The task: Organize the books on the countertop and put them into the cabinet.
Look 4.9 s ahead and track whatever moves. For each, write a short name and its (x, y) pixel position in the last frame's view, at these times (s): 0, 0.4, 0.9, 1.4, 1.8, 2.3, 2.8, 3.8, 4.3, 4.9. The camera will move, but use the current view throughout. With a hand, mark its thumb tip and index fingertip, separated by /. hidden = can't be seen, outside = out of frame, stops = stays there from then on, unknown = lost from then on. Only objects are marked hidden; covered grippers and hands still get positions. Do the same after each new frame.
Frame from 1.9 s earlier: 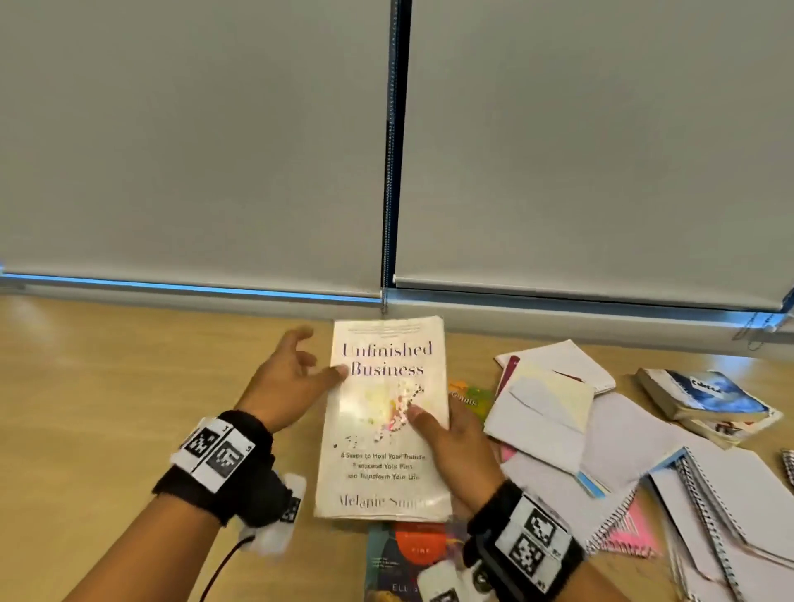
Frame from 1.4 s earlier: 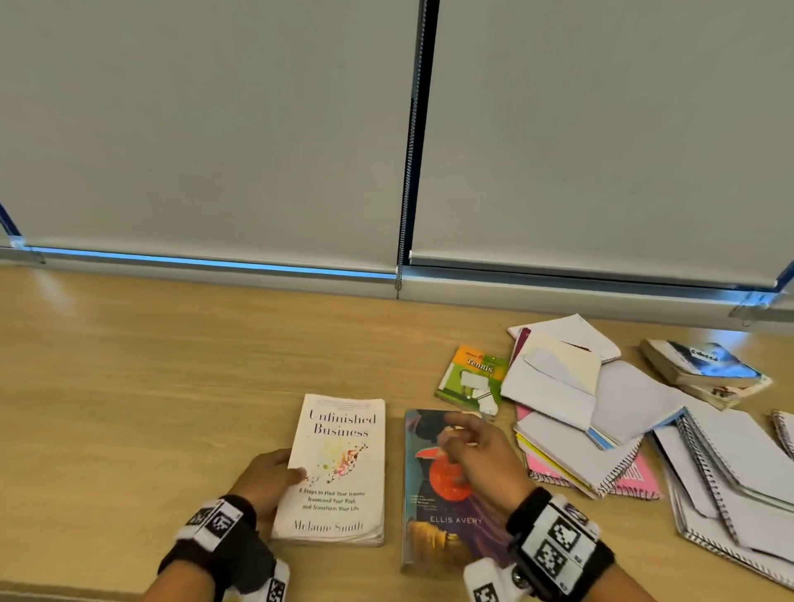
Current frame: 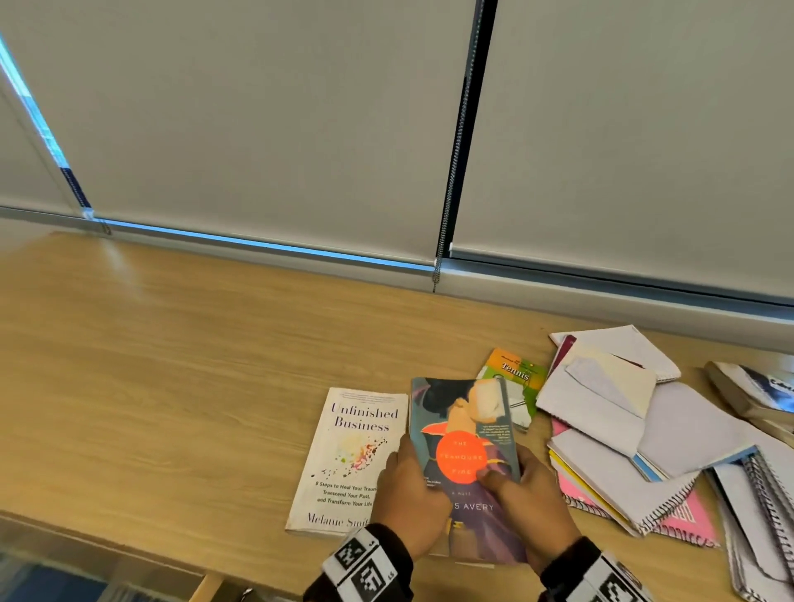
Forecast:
Ellis Avery novel with orange circle: (464, 468) (393, 420) (360, 438) (356, 447) (354, 448) (374, 452) (416, 459) hidden hidden hidden
A Church in Search of Itself book: (772, 425) (772, 425) (772, 425) (772, 425) (772, 425) (772, 425) (772, 425) (772, 425) outside outside
dark Wuthering Heights paperback: (757, 391) (757, 391) (757, 391) (757, 391) (757, 391) (757, 391) (757, 391) (757, 391) (778, 399) (750, 387)
left hand: (441, 492)/(427, 437) (366, 443)/(361, 391) (333, 434)/(338, 415) (322, 442)/(338, 424) (321, 444)/(335, 426) (347, 449)/(362, 427) (391, 455)/(404, 434) outside outside/(760, 366) (762, 375)/(729, 364)
right hand: (480, 474)/(482, 441) (410, 431)/(415, 398) (387, 429)/(385, 422) (387, 442)/(385, 441) (385, 443)/(380, 438) (401, 452)/(397, 435) (441, 457)/(440, 440) outside outside outside

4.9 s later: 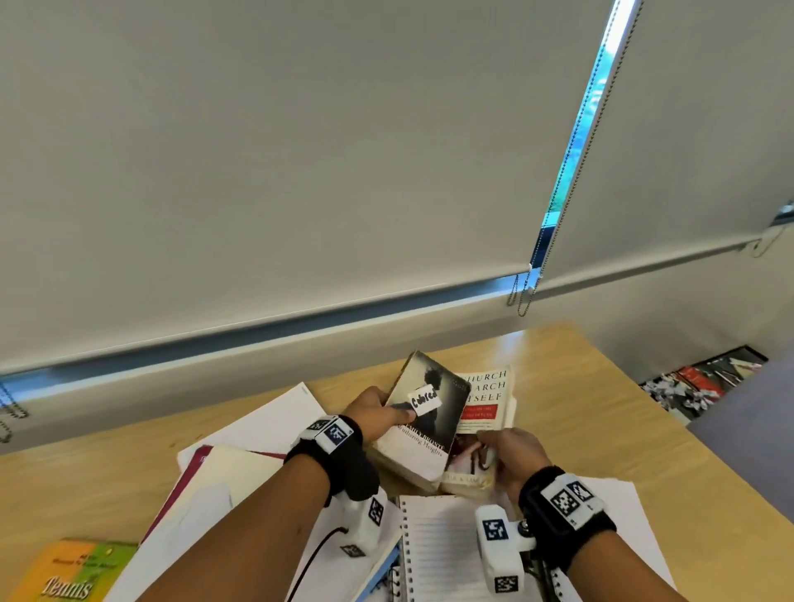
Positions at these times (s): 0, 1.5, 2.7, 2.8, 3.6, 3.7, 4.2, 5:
A Church in Search of Itself book: (478, 428) outside outside outside outside outside outside outside
dark Wuthering Heights paperback: (422, 418) (379, 435) (379, 435) (379, 435) (379, 435) (379, 435) (379, 435) (386, 423)
green and orange Tennis book: (68, 581) (68, 581) outside outside outside outside outside outside
left hand: (414, 413)/(392, 403) outside outside outside outside outside outside outside
right hand: (477, 441)/(476, 434) outside outside outside outside outside outside (350, 432)/(386, 419)

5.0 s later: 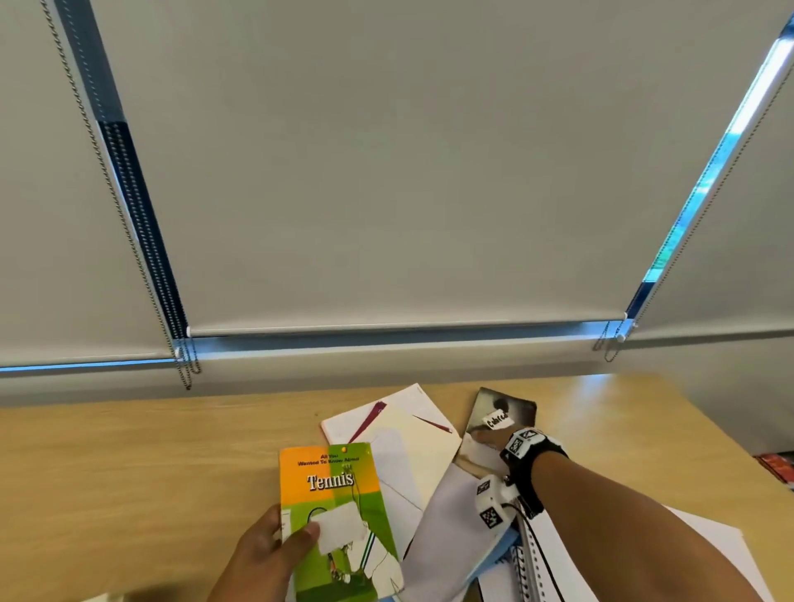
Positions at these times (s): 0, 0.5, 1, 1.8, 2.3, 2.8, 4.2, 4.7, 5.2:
dark Wuthering Heights paperback: (499, 428) (504, 401) (304, 533) outside outside outside outside outside outside
green and orange Tennis book: (337, 524) (320, 535) outside outside outside outside outside outside outside
left hand: (321, 527)/(326, 511) (301, 533)/(286, 483) (285, 544)/(308, 541) outside outside outside outside outside outside
right hand: (468, 429)/(492, 427) (503, 395)/(518, 408) (329, 493)/(328, 476) outside unknown

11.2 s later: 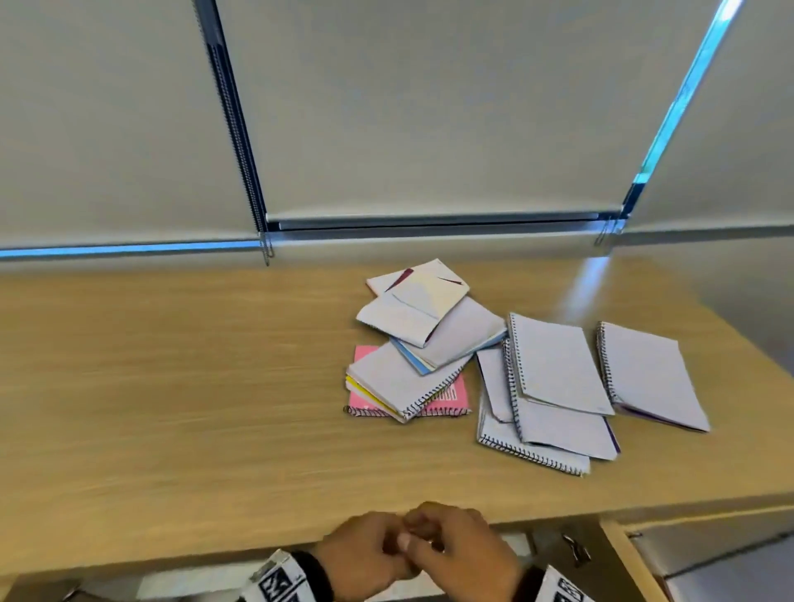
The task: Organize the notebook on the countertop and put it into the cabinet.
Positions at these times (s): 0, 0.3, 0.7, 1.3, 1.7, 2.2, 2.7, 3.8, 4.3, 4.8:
yellow spiral notebook: (403, 379) (403, 379) (394, 377) (371, 342) (348, 353) (351, 359) (342, 341) (314, 360) (302, 353) (283, 396)
left hand: (423, 567)/(422, 562) (403, 436)/(406, 430) (356, 392)/(363, 383) (336, 331)/(346, 322) (327, 331)/(335, 303) (328, 325)/(351, 336) (238, 301)/(256, 289) (308, 286)/(320, 297) (268, 366)/(257, 373) (243, 383)/(246, 378)
right hand: (394, 539)/(395, 533) (421, 435)/(416, 415) (408, 412)/(398, 386) (383, 302)/(375, 304) (371, 288)/(370, 275) (316, 315)/(346, 282) (408, 320)/(397, 307) (320, 293)/(309, 315) (313, 358)/(313, 339) (318, 398)/(307, 397)

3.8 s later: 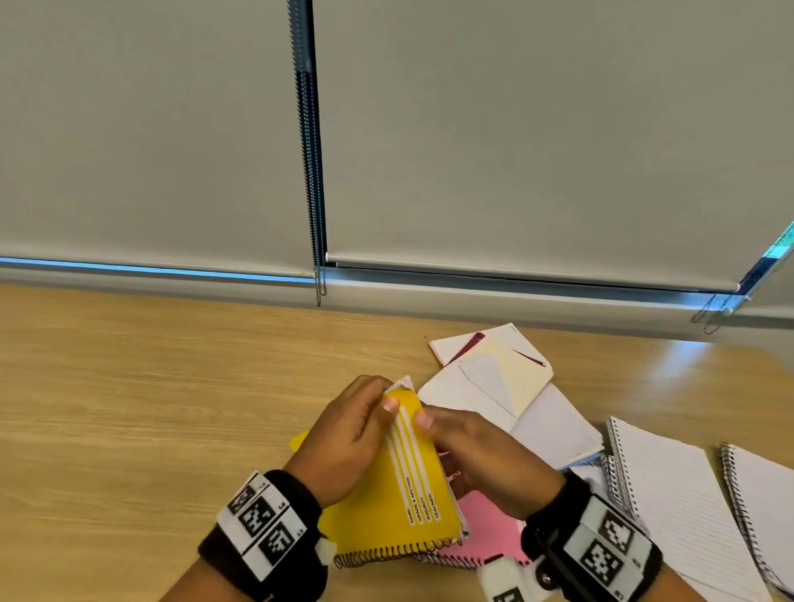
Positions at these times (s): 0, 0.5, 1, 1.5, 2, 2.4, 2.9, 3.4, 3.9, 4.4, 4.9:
yellow spiral notebook: (385, 484) (353, 439) (324, 490) (337, 489) (337, 489) (323, 492) (293, 445) (320, 564) (361, 411) (351, 414) (392, 421)
pink spiral notebook: (486, 528) (486, 528) (486, 528) (483, 506) (476, 477) (357, 514) (334, 489) (340, 485) (360, 485) (366, 491) (397, 500)
left hand: (396, 398)/(404, 404) (319, 463)/(302, 460) (285, 472)/(287, 460) (299, 513)/(287, 459) (280, 519)/(292, 463) (277, 539)/(295, 474) (279, 494)/(284, 470) (294, 525)/(305, 450) (306, 512)/(325, 451) (313, 509)/(333, 470) (347, 515)/(340, 449)
right hand: (412, 412)/(390, 431) (377, 464)/(376, 433) (376, 516)/(361, 508) (488, 567)/(457, 502) (450, 507)/(431, 445) (334, 435)/(334, 369) (340, 458)/(360, 411) (385, 474)/(386, 422) (404, 479)/(405, 427) (407, 479)/(406, 432) (575, 477)/(583, 448)

